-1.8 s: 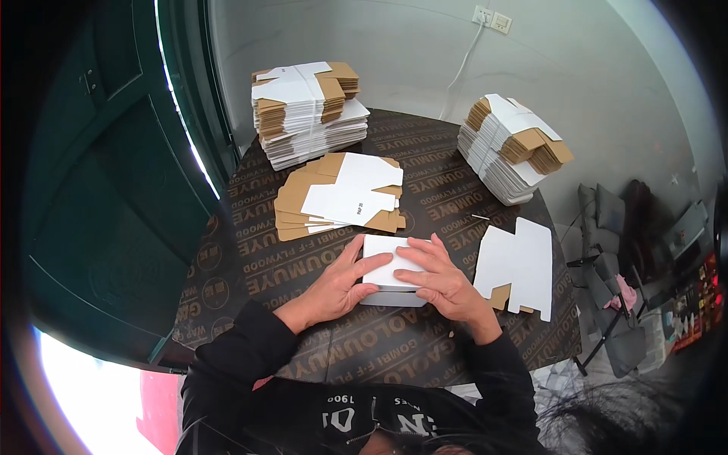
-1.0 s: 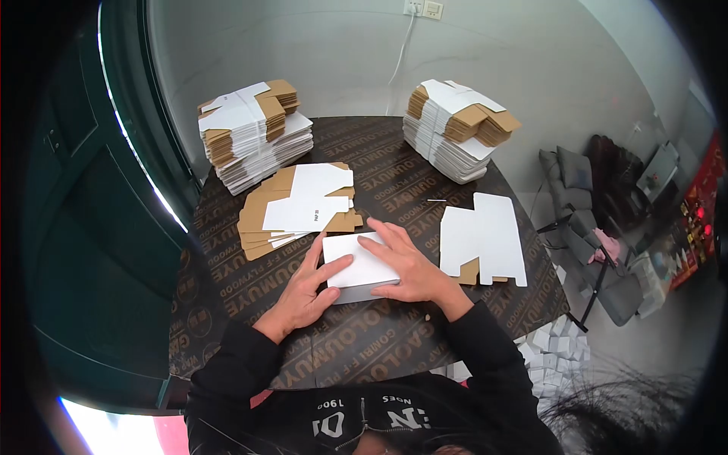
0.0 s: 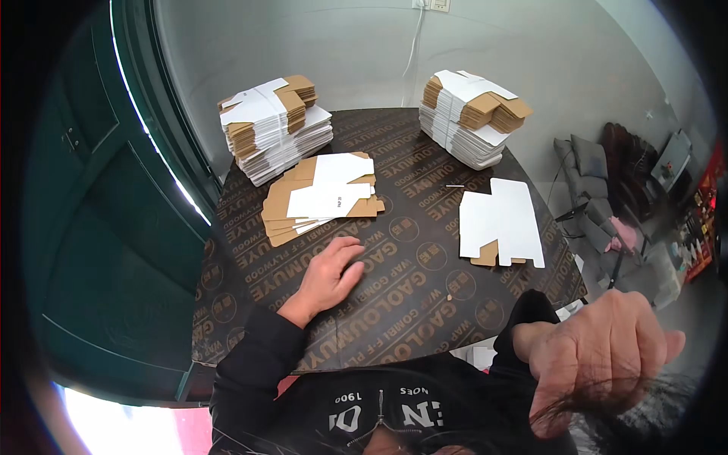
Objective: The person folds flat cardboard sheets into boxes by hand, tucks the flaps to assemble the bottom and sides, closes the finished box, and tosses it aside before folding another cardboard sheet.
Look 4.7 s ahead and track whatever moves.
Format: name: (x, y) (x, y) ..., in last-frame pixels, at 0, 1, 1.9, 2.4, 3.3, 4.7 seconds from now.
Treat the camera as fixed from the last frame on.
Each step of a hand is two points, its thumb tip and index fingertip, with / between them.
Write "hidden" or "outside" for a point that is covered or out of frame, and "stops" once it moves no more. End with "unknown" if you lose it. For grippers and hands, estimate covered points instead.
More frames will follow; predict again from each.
white and brown cardboard box blank: (332, 188) (332, 188) (322, 187) (325, 181) (357, 128) (355, 227)
left hand: (359, 267)/(362, 252) (377, 285)/(376, 272) (368, 279)/(366, 275) (365, 278)/(364, 276) (353, 262)/(355, 248) (328, 210)/(324, 208)
right hand: (683, 329)/(625, 403) (573, 393)/(558, 392) (350, 213)/(340, 195) (352, 204)/(347, 194) (415, 168)/(408, 159) (434, 203)/(434, 184)

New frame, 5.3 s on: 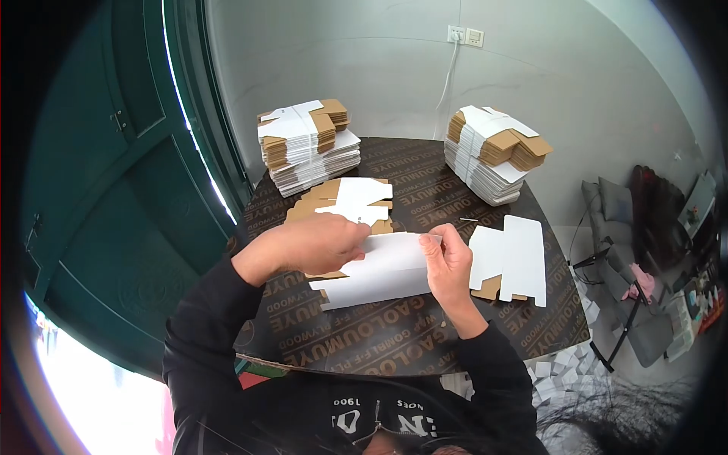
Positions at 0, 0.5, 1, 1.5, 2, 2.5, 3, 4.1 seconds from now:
white and brown cardboard box blank: (373, 267) (382, 288) (375, 309) (376, 309) (376, 310) (374, 311) (372, 316) (375, 311)
left hand: (357, 253)/(345, 249) (367, 290)/(356, 263) (371, 323)/(366, 284) (381, 293)/(390, 272) (345, 296)/(353, 270) (342, 297)/(349, 271) (313, 332)/(332, 299) (333, 284)/(346, 274)
right hand: (422, 237)/(424, 240) (422, 264)/(426, 276) (393, 314)/(404, 297) (370, 340)/(374, 306) (369, 343)/(374, 307) (384, 330)/(391, 294) (424, 331)/(428, 302) (378, 309)/(378, 274)

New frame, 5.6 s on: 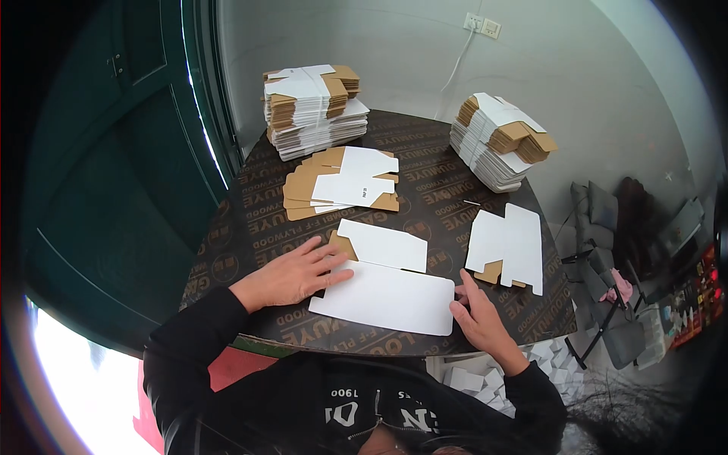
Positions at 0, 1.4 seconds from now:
white and brown cardboard box blank: (382, 282) (418, 236)
left hand: (322, 276)/(347, 262) (338, 253)/(365, 243)
right hand: (456, 305)/(464, 276) (525, 231)/(489, 219)

